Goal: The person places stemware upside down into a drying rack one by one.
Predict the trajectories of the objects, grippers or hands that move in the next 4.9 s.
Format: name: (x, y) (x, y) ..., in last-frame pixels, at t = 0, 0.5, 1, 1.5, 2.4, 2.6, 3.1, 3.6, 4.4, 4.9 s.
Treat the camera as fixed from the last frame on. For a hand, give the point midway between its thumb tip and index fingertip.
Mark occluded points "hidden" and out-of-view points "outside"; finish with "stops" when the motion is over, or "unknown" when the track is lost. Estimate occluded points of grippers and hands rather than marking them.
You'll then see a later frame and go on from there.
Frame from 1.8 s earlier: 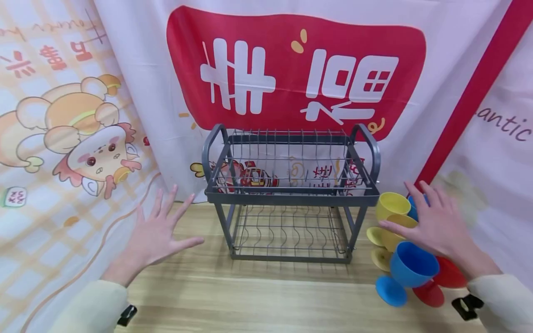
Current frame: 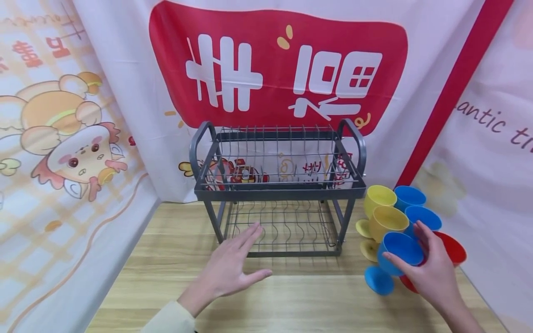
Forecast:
blue plastic goblet: (396, 259) (396, 259) (383, 255) (364, 255) (310, 260) (307, 261) (292, 259) (286, 258) (292, 243) (296, 250)
left hand: (263, 247) (283, 243) (297, 248) (307, 252) (292, 255) (287, 255) (271, 252) (265, 251) (266, 245) (278, 255)
right hand: (397, 235) (396, 240) (385, 248) (362, 252) (302, 262) (294, 264) (278, 262) (273, 260) (294, 249) (297, 250)

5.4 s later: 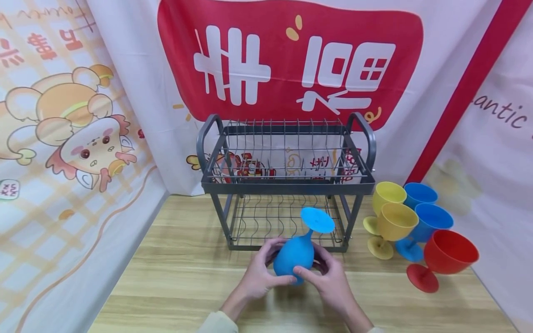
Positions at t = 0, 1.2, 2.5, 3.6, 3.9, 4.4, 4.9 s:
blue plastic goblet: (300, 251) (363, 239) (417, 150) (347, 108) (335, 108) (329, 123) (329, 128)
left hand: (287, 256) (197, 185) (203, 161) stops
right hand: (297, 250) (359, 234) (407, 154) (340, 114) (329, 114) (325, 123) (325, 131)

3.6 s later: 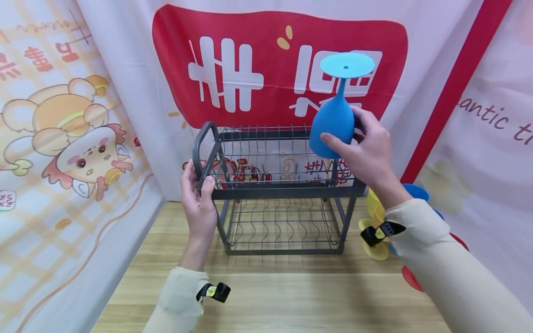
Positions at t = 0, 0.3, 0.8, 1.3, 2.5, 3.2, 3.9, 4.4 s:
blue plastic goblet: (336, 113) (325, 113) (320, 127) (321, 132) stops
right hand: (331, 119) (320, 119) (317, 127) (317, 135) (334, 128) (398, 152) (435, 203) (445, 225)

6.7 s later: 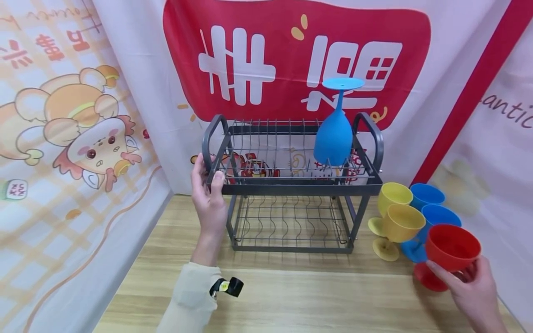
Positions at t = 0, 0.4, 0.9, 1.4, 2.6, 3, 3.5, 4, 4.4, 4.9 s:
red plastic goblet: (447, 254) (438, 246) (412, 242) (381, 246) (313, 236) (297, 239) (302, 238) (310, 231) (318, 238) (322, 243)
left hand: (208, 162) (207, 163) (207, 165) (218, 203) (282, 227) (284, 232) (287, 231) (284, 231) (290, 237) (291, 241)
right hand: (444, 249) (433, 241) (408, 244) (374, 248) (304, 239) (292, 240) (298, 241) (309, 238) (310, 236) (314, 237)

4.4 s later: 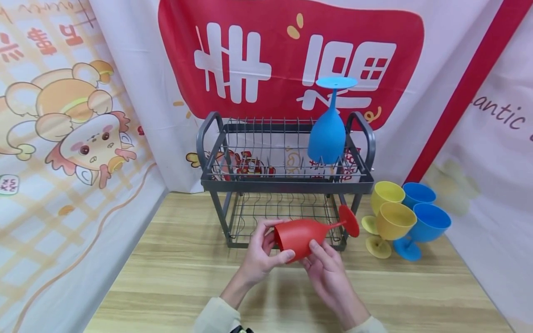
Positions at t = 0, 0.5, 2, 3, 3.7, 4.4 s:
red plastic goblet: (311, 235) (314, 240) (427, 210) (420, 137) (320, 111) (285, 117)
left hand: (284, 234) (285, 238) (203, 156) stops
right hand: (304, 233) (307, 235) (416, 204) (400, 138) (306, 115) (276, 122)

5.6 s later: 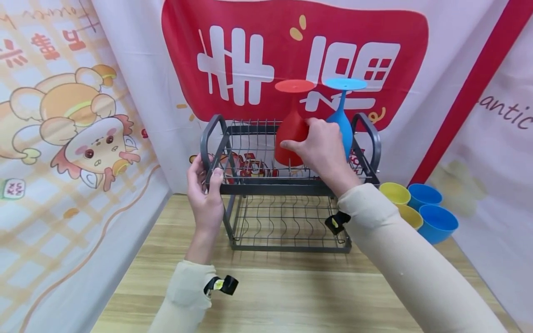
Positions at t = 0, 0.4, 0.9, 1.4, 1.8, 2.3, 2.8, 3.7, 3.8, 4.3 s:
yellow plastic goblet: (409, 219) (409, 219) (409, 219) (409, 219) (409, 219) (409, 219) (409, 219) (388, 227) (385, 225) (382, 223)
right hand: (287, 134) (292, 133) (324, 135) (385, 147) (409, 175) (400, 200) (400, 205) (397, 210) (395, 211) (379, 220)

